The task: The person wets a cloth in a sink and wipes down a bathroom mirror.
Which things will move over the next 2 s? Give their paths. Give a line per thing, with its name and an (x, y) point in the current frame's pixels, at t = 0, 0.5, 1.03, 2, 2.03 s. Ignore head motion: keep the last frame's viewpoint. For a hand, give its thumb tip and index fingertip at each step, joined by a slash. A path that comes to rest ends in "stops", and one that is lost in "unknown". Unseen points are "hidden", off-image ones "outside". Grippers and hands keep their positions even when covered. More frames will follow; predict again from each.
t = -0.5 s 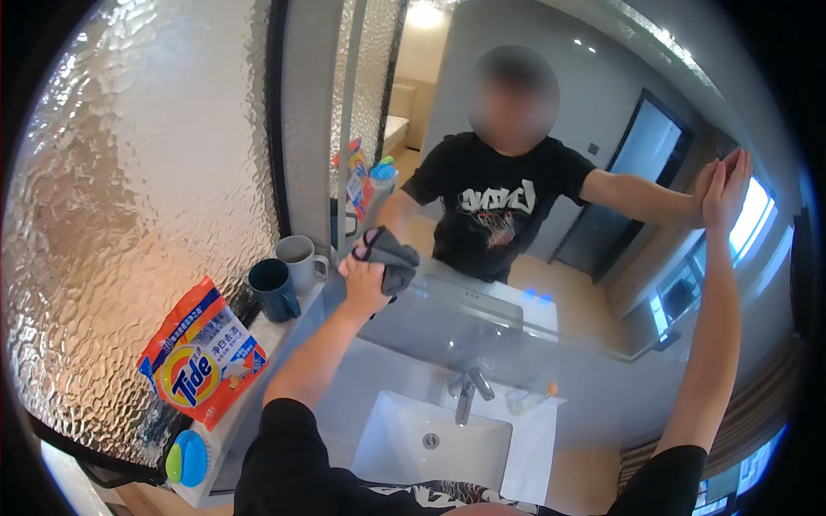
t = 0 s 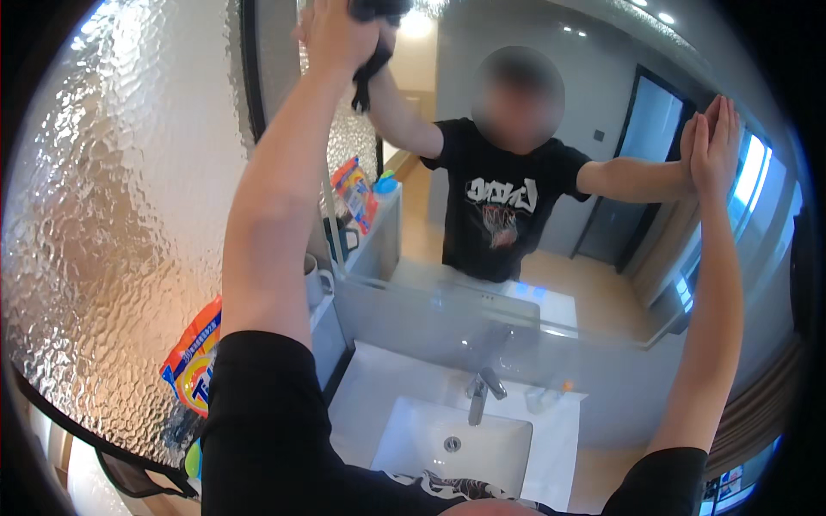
dark gray cloth: (372, 18) (376, 271) (322, 61) (361, 36) (357, 14)
left hand: (366, 29)/(352, 11) (382, 277)/(372, 260) (322, 67)/(299, 36) (374, 62)/(339, 34) (371, 20)/outside

